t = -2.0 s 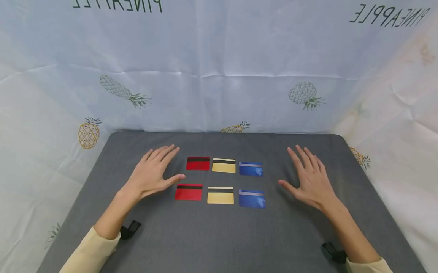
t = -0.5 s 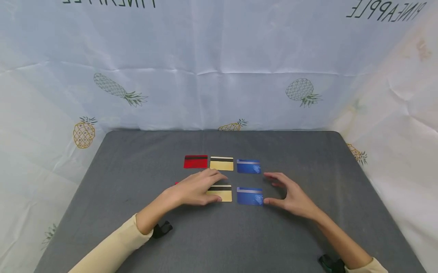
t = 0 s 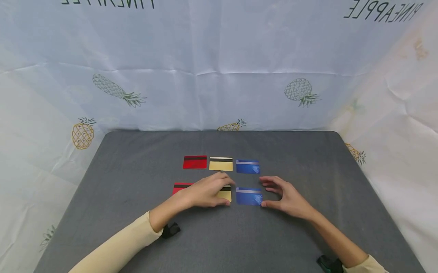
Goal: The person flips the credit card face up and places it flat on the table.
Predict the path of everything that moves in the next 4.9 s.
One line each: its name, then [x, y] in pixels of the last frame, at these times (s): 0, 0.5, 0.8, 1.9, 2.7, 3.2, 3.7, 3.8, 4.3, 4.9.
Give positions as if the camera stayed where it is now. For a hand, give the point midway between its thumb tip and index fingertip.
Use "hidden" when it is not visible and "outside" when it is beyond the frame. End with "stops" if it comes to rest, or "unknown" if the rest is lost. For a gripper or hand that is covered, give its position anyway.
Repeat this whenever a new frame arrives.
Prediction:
left hand: [232, 196] [237, 196] [240, 197] [238, 199] [240, 198] [240, 196] [241, 194] [241, 194] [241, 192] [243, 190]

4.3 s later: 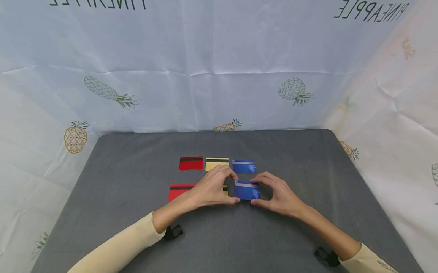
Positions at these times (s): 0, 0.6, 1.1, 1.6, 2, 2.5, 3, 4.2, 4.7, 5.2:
right hand: [251, 194] [251, 193] [250, 193] [251, 193] [250, 193] [248, 193] [247, 194] [252, 185] [250, 186] [248, 187]

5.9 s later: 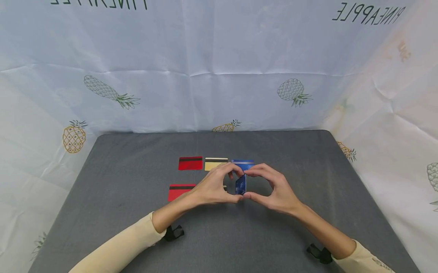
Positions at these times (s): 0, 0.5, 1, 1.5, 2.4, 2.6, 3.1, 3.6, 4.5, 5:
left hand: [243, 188] [242, 188] [241, 188] [240, 188] [238, 187] [238, 187] [237, 186] [236, 185] [235, 184] [234, 183]
right hand: [246, 187] [247, 187] [247, 186] [247, 186] [248, 185] [249, 185] [250, 185] [251, 184] stops

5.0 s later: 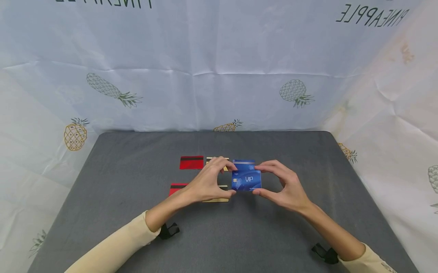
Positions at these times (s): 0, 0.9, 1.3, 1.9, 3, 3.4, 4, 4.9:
blue credit card: [246, 180] [246, 179] [246, 180] [247, 184] [250, 191] [250, 192] [249, 191] [246, 191]
left hand: [236, 183] [232, 183] [232, 183] [234, 186] [236, 193] stops
right hand: [256, 183] [260, 182] [260, 184] [261, 187] [259, 194] [257, 195] stops

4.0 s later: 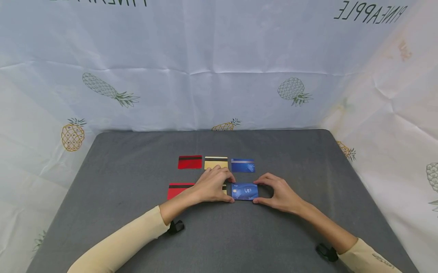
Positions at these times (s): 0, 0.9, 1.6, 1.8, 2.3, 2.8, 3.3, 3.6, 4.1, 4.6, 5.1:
blue credit card: [245, 192] [242, 192] [228, 188] stops
gold credit card: [224, 191] [224, 191] [224, 191] [224, 191] [224, 191] [224, 191] [203, 189] [205, 191] [207, 191] [207, 189] [204, 182]
left hand: [235, 194] [234, 194] [221, 191] [217, 191] [213, 193] [205, 194] [203, 195] [202, 195] [202, 196] [204, 192] [204, 187]
right hand: [253, 194] [252, 194] [241, 192] [237, 191] [230, 191] [224, 192] [221, 196] [221, 196] [221, 196] [219, 194] [219, 188]

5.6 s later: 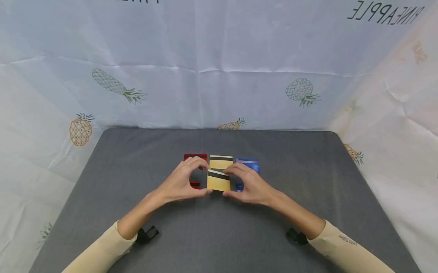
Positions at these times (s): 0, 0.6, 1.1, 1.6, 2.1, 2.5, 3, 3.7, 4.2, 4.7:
right hand: [223, 186] [221, 185] [220, 185] [221, 183] [223, 175] [220, 176] [216, 180] stops

